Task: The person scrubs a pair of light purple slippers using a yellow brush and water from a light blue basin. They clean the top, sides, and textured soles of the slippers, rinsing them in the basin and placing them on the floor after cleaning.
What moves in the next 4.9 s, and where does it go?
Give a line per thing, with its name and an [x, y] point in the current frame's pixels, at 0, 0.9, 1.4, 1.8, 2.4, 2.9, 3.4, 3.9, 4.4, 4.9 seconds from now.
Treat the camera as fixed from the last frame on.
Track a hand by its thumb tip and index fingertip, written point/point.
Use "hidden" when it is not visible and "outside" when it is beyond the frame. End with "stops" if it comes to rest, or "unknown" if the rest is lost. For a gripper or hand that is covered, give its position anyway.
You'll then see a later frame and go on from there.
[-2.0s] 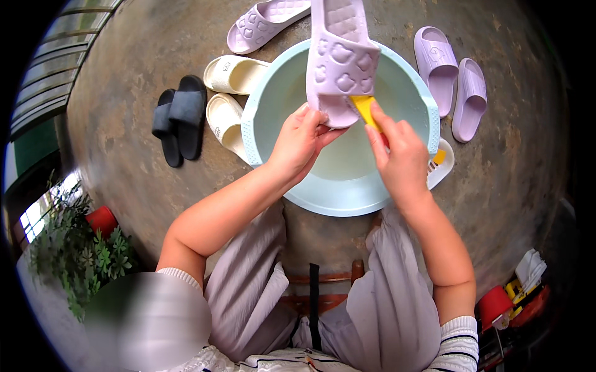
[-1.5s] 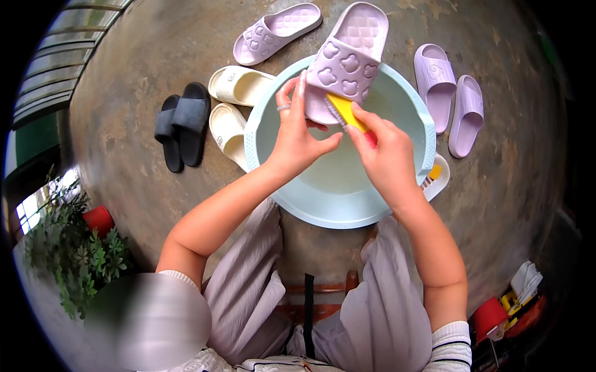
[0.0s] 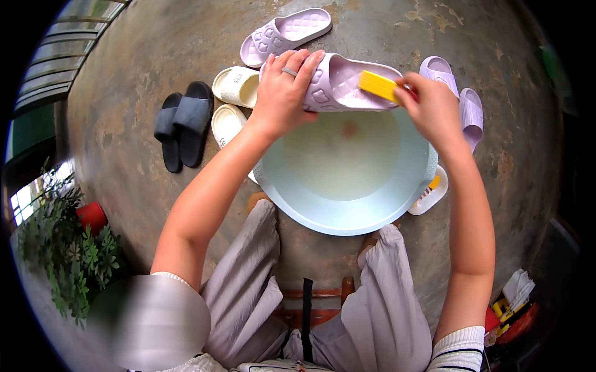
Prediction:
light purple slipper with embossed shapes: [333, 84] [342, 86] [345, 87] [359, 110] [372, 125] [348, 119] [344, 133] [346, 143] [351, 145] [329, 141]
yellow scrub brush: [384, 87] [409, 97] [374, 82] [379, 98] [386, 125] [378, 135] [388, 153] [391, 141] [362, 168] [412, 144]
left hand: [311, 109]/[325, 52] [316, 108]/[330, 59] [323, 108]/[333, 58] [339, 132]/[357, 83] [345, 150]/[372, 103] [317, 145]/[338, 102] [316, 160]/[335, 118] [319, 169]/[337, 125] [325, 169]/[337, 131] [304, 169]/[311, 120]
right hand: [396, 90]/[398, 83] [409, 105]/[419, 106] [383, 91]/[390, 85] [354, 101]/[363, 99] [376, 124]/[391, 124] [392, 141]/[406, 138] [398, 158]/[415, 160] [402, 145]/[417, 148] [375, 166]/[390, 168] [418, 151]/[427, 154]

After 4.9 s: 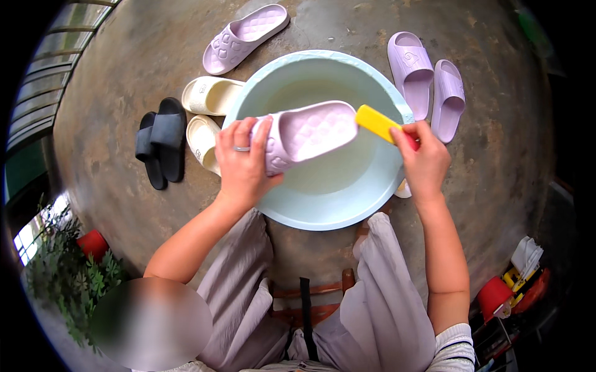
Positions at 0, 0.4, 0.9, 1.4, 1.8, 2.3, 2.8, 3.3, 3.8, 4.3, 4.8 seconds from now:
light purple slipper with embossed shapes: [293, 137] [317, 126] [313, 124] [311, 128] [312, 129] [318, 130] [316, 129] [317, 128] [318, 129] [317, 125] [306, 144]
yellow scrub brush: [382, 126] [345, 118] [338, 115] [329, 117] [319, 121] [328, 124] [330, 123] [333, 123] [336, 122] [358, 127] [348, 130]
left hand: [275, 169]/[269, 119] [299, 151]/[302, 105] [296, 134]/[311, 104] [302, 155]/[302, 106] [305, 153]/[301, 108] [309, 150]/[304, 108] [307, 150]/[303, 107] [306, 150]/[301, 107] [306, 151]/[303, 107] [303, 151]/[301, 105] [317, 156]/[282, 126]
right hand: [390, 131]/[400, 133] [361, 140]/[361, 114] [349, 139]/[351, 111] [338, 121]/[341, 114] [311, 125]/[313, 120] [327, 126]/[337, 124] [323, 129]/[329, 129] [321, 124]/[325, 123] [342, 120]/[352, 117] [374, 136]/[372, 129] [353, 150]/[359, 127]

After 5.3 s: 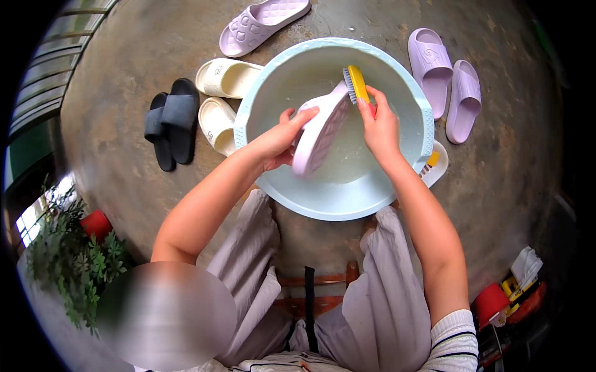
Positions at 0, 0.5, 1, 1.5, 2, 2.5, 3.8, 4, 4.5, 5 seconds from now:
light purple slipper with embossed shapes: [321, 126] [316, 105] [319, 105] [304, 115] [305, 110] [312, 112] [304, 117] [307, 122] [332, 32] [371, 28]
yellow scrub brush: [358, 87] [364, 112] [292, 127] [342, 98] [370, 109] [282, 136] [327, 116] [352, 107] [381, 113] [440, 66]
left hand: [316, 108]/[292, 114] [297, 149]/[285, 78] [303, 140]/[272, 92] [294, 147]/[261, 109] [284, 144]/[259, 115] [288, 151]/[271, 123] [274, 165]/[289, 146] [271, 166]/[286, 147] [228, 131]/[247, 73] [345, 55]/[371, 39]
right hand: [358, 102]/[367, 88] [357, 135]/[363, 113] [315, 162]/[307, 127] [349, 125]/[348, 98] [364, 131]/[370, 110] [306, 160]/[296, 132] [335, 147]/[337, 117] [358, 133]/[361, 108] [385, 139]/[392, 115] [430, 74]/[426, 68]

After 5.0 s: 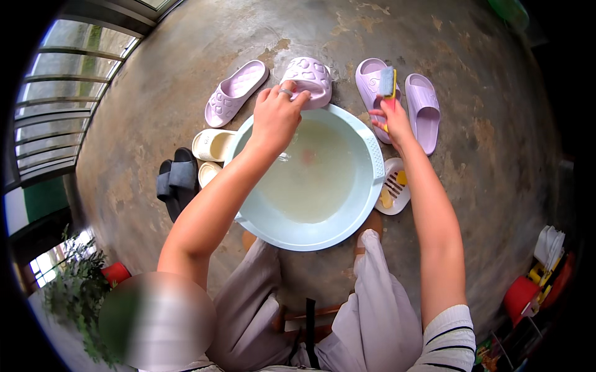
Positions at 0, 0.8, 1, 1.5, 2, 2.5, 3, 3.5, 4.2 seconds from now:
light purple slipper with embossed shapes: [307, 82] [295, 87] stops
yellow scrub brush: [388, 88] [359, 103] [345, 109] [326, 154] [302, 162] [277, 184] [304, 141] [284, 200] [312, 159]
light purple slipper with ribbed strap: [372, 91] [399, 110] [330, 171] [266, 201] [272, 182] [279, 166] [282, 177] [285, 170] [282, 177]
left hand: [293, 111]/[307, 92] [309, 154]/[274, 75] [221, 170]/[261, 143] [259, 211]/[259, 191] [263, 194]/[266, 176] [282, 214]/[256, 174] [283, 217]/[265, 180] [284, 219]/[262, 182] [281, 217]/[260, 179]
right hand: [381, 100]/[378, 95] [464, 131]/[432, 97] [385, 139]/[347, 129] [334, 166]/[332, 147] [318, 182]/[307, 161] [289, 203]/[277, 187] [308, 160]/[298, 144] [297, 214]/[284, 199] [321, 176]/[313, 160]

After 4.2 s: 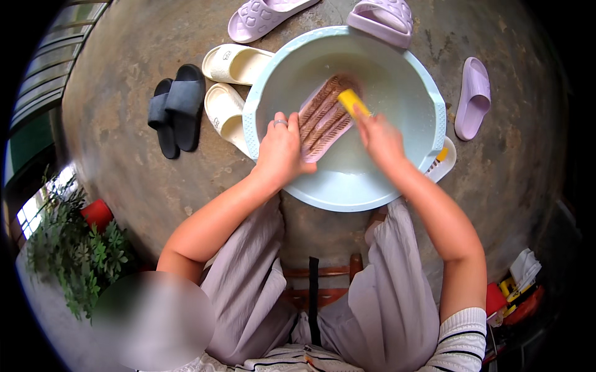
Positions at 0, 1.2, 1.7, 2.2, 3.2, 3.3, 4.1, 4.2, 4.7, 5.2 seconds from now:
yellow scrub brush: [354, 105] [320, 149] [345, 113] [311, 141] [322, 111] [326, 105] [348, 89] [332, 109] [346, 135] [331, 147]
light purple slipper with ribbed strap: [326, 118] [321, 111] [321, 110] [326, 106] [331, 107] [329, 108] [325, 124] stops
left hand: [307, 164]/[291, 114] [307, 158]/[283, 117] [308, 157]/[286, 112] [303, 153]/[292, 93] [305, 154]/[291, 104] [305, 154]/[292, 106] [307, 170]/[291, 129] stops
right hand: [360, 126]/[355, 107] [346, 159]/[341, 139] [351, 139]/[350, 120] [333, 154]/[328, 134] [336, 127]/[335, 105] [338, 123]/[338, 101] [347, 112]/[349, 93] [340, 130]/[340, 113] [346, 160]/[349, 141] [344, 160]/[345, 142]

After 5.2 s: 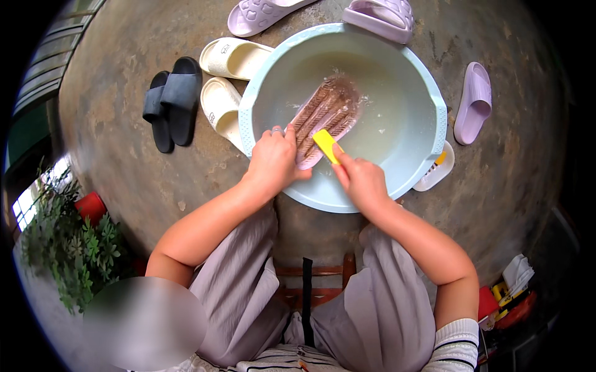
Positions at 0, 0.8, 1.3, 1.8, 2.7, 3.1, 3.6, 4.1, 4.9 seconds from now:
yellow scrub brush: [328, 146] [358, 89] [362, 114] [380, 102] [431, 85] [363, 99] [310, 125] [316, 131] [316, 103]
light purple slipper with ribbed strap: [325, 118] [327, 123] [324, 123] [332, 129] [362, 139] [320, 100] [338, 94] [340, 95] [347, 97]
left hand: [302, 168]/[289, 127] [308, 169]/[293, 130] [309, 168]/[292, 126] [311, 181]/[293, 127] [350, 91]/[347, 71] [292, 94]/[289, 83] [287, 97]/[299, 96] [293, 103]/[303, 100] [301, 110]/[310, 106]
right hand: [341, 160]/[343, 141] [357, 110]/[360, 94] [363, 134]/[366, 119] [367, 112]/[376, 106] [400, 113]/[417, 75] [362, 115]/[368, 92] [327, 150]/[321, 120] [335, 153]/[332, 126] [332, 129]/[330, 104]

